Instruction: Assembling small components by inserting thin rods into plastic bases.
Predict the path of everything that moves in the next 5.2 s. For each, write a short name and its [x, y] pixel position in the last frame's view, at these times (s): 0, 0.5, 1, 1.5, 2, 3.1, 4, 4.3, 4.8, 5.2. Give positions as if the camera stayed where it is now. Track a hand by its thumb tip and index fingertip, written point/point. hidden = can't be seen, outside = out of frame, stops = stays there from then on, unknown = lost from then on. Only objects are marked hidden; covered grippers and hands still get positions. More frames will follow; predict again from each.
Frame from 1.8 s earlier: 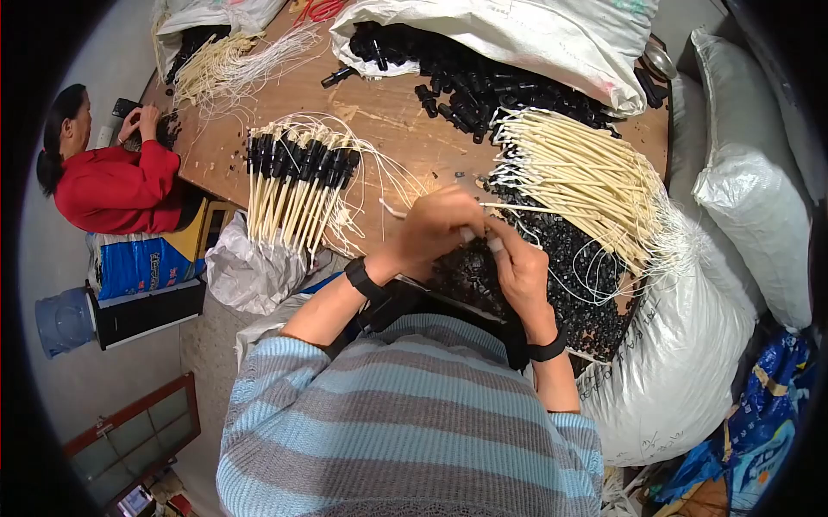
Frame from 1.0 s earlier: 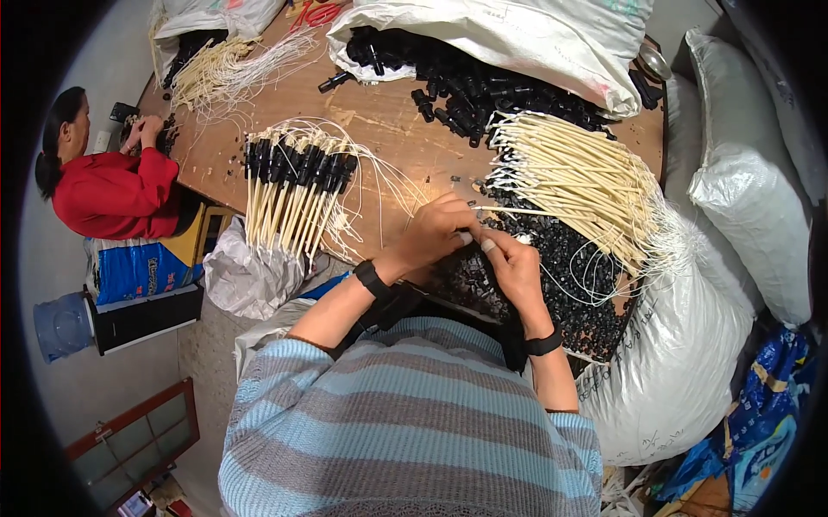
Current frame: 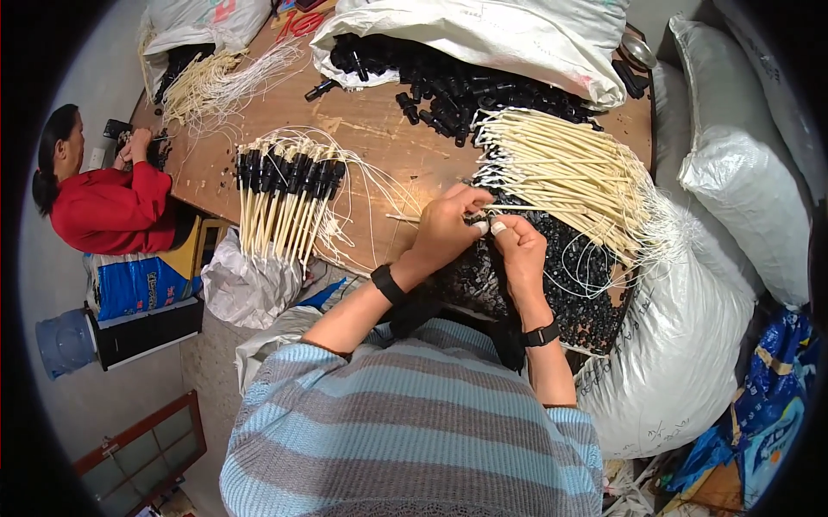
cream rod with black plastic base: [476, 225] [473, 221] [471, 229] [463, 221] hidden [345, 210] stops
cream rod with string: hidden hidden hidden hidden hidden [492, 218] [474, 194] [458, 212] [459, 224] [451, 233]
black plastic base: hidden hidden hidden hidden hidden [457, 202] [454, 205] [456, 212] [474, 220] [480, 228]
left hand: [482, 217]/[489, 204] [472, 224]/[484, 207] [463, 235]/[479, 220] [440, 227]/[447, 217] [384, 162]/[385, 134] [456, 203]/[465, 194] [457, 222]/[465, 205] [438, 219]/[461, 203] [456, 236]/[477, 225] [455, 227]/[466, 224]
right hand: [491, 222]/[487, 220] [499, 230]/[496, 221] [495, 246]/[484, 223] [456, 229]/[469, 213] [495, 219]/[498, 206] [512, 236]/[511, 222] [473, 239]/[477, 227] [491, 229]/[491, 222] [480, 239]/[477, 229] [478, 240]/[473, 232]

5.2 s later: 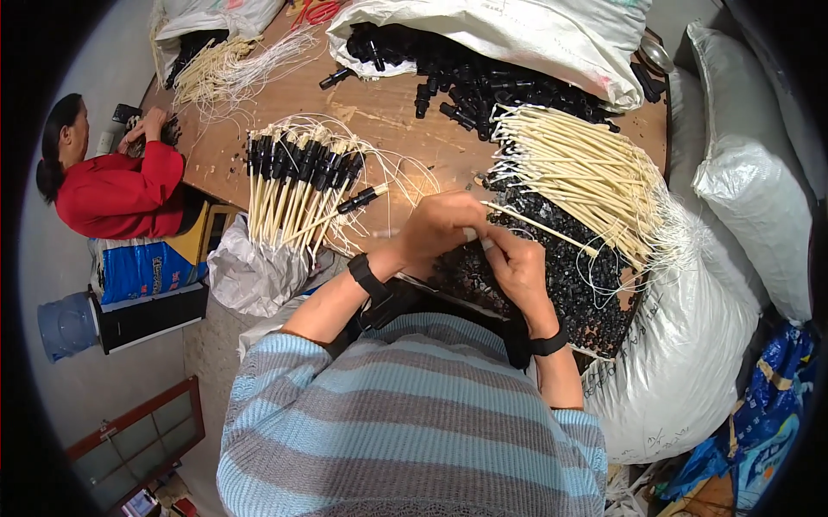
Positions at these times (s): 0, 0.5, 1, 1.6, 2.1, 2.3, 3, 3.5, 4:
cream rod with string: [463, 229] [470, 233] [463, 220] [465, 221] [466, 226] [484, 230] [422, 221] hidden hidden
black plastic base: [492, 225] [498, 235] [487, 220] [483, 215] [484, 218] [508, 231] [448, 214] hidden hidden
cream rod with string: [541, 227] [541, 227] [541, 227] [541, 227] [541, 227] [541, 227] [541, 227] [541, 227] [545, 203]
left hand: [468, 222]/[479, 220] [456, 185]/[463, 174] [494, 216]/[499, 201] [484, 212]/[486, 205] [487, 210]/[492, 199] [490, 239]/[515, 216] [428, 218]/[441, 206] [373, 148]/[376, 122] [455, 155]/[465, 138]
right hand: [490, 237]/[485, 228] [511, 232]/[510, 231] [501, 220]/[497, 219] [497, 227]/[499, 225] [504, 232]/[503, 226] [534, 228]/[530, 215] [447, 219]/[457, 207] [485, 221]/[492, 202] [556, 225]/[559, 217]

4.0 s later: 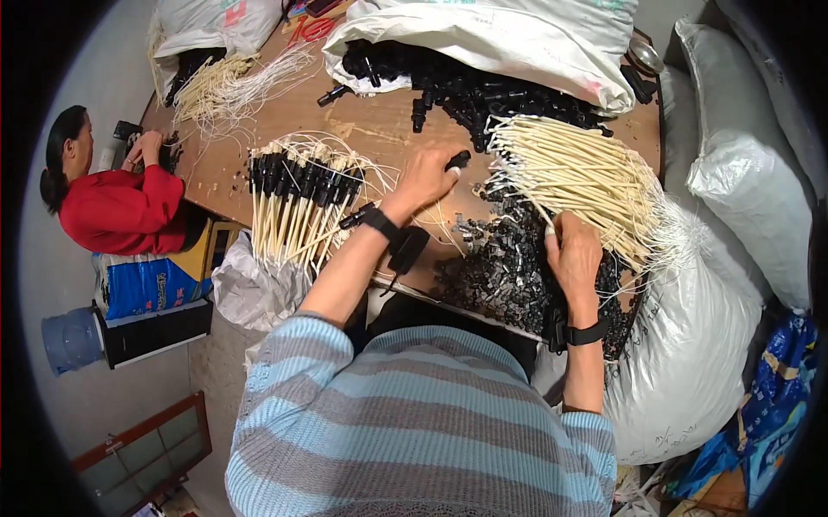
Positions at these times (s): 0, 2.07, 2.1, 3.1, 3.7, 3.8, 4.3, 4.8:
cream rod with string: [540, 209] [457, 224] [458, 224] [474, 240] [478, 235] [481, 233] [487, 225] [485, 224]
black plastic base: [457, 160] [478, 223] [480, 224] [497, 242] [503, 238] [505, 235] [504, 226] [500, 226]
left hand: [451, 167]/[460, 149] [461, 229]/[483, 212] [460, 230]/[483, 214] [470, 189]/[477, 175] [472, 188]/[483, 175] [481, 200]/[494, 187] [494, 225]/[506, 209] [494, 226]/[500, 217]
right hand: [552, 230]/[555, 222] [503, 237]/[500, 226] [501, 237]/[499, 227] [512, 241]/[509, 237] [519, 234]/[516, 235] [520, 234]/[517, 235] [514, 227]/[515, 223] [506, 231]/[507, 220]

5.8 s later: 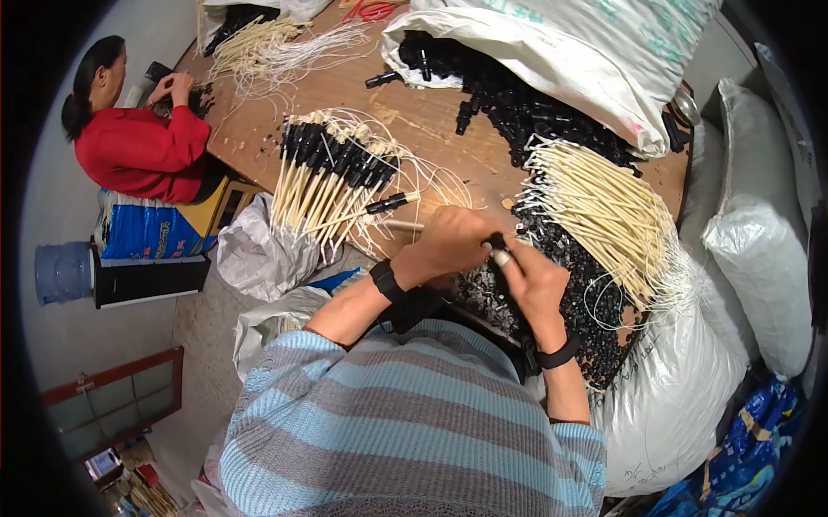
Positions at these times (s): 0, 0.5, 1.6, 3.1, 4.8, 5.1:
black plastic base: [495, 240] [350, 149] hidden hidden hidden hidden
cream rod with string: hidden hidden [534, 229] [495, 216] [508, 226] [509, 220]
black plastic base: hidden hidden [480, 184] [505, 214] [512, 225] [509, 220]
left hand: [482, 244]/[496, 232] [357, 158]/[353, 134] [472, 199]/[485, 183] [502, 225]/[508, 224] [502, 232]/[520, 219] [500, 232]/[517, 216]
right hand: [506, 250]/[507, 238] [483, 235]/[491, 211] [559, 264]/[561, 252] [540, 258]/[547, 263] [529, 253]/[529, 244] [534, 253]/[535, 242]

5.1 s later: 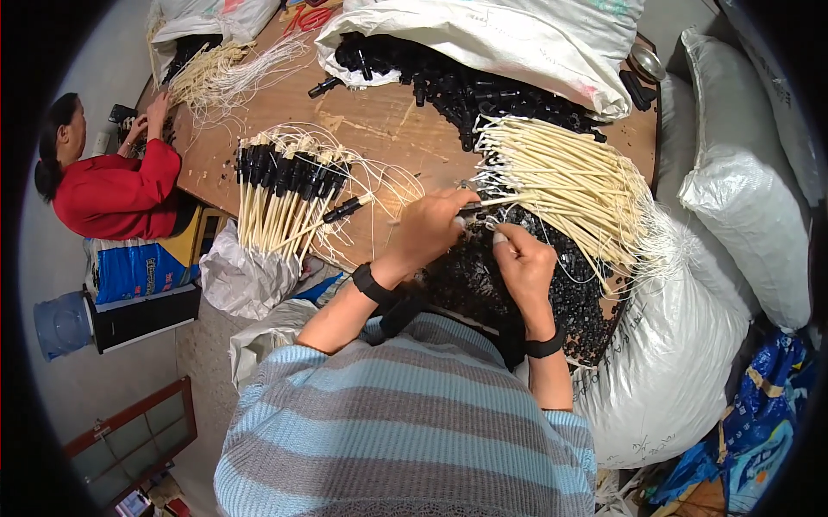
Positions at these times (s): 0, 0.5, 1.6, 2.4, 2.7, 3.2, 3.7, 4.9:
cream rod with string: [466, 207] [462, 222] [455, 234] [466, 230] [466, 230] [466, 228] [475, 236] [458, 233]
black plastic base: [466, 207] [478, 224] [480, 239] [496, 237] [496, 237] [496, 236] [491, 240] [474, 238]
left hand: [459, 220]/[474, 201] [453, 227]/[478, 215] [454, 197]/[462, 186] [443, 178]/[448, 157] [446, 181]/[449, 160] [450, 183]/[459, 166] [492, 244]/[510, 236] [463, 249]/[484, 232]
right hand: [497, 237]/[496, 225] [494, 237]/[492, 224] [494, 242]/[491, 233] [507, 237]/[505, 235] [508, 238]/[504, 235] [508, 236]/[504, 233] [498, 238]/[494, 229] [499, 259]/[491, 236]

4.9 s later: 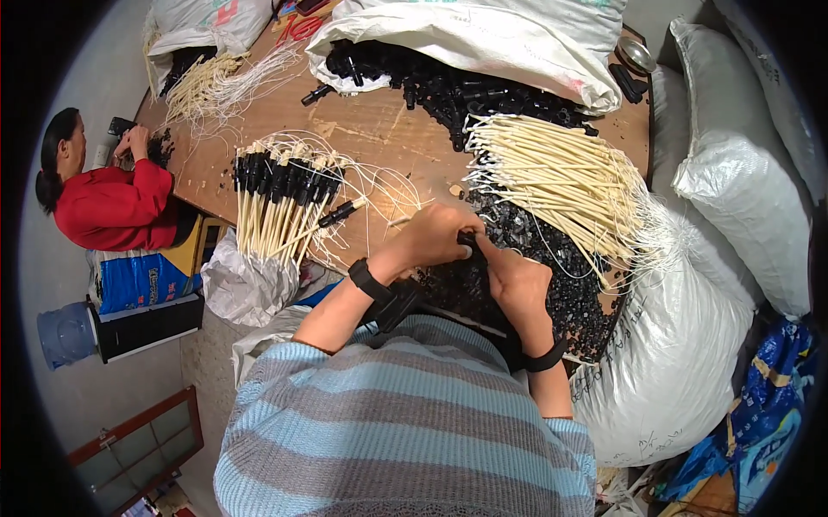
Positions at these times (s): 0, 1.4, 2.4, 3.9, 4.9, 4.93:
cream rod with string: hidden [546, 226] [506, 252] [499, 233] [456, 225] [448, 225]
black plastic base: hidden [442, 143] [472, 212] [445, 204] [464, 223] [461, 223]
left hand: [459, 249]/[479, 232] [440, 156]/[436, 148] [458, 213]/[471, 199] [434, 214]/[458, 193] [457, 233]/[471, 212] [454, 232]/[470, 211]
right hand: [494, 258]/[486, 236] [563, 243]/[567, 238] [533, 288]/[534, 276] [531, 270]/[531, 257] [490, 253]/[490, 243] [493, 250]/[493, 240]

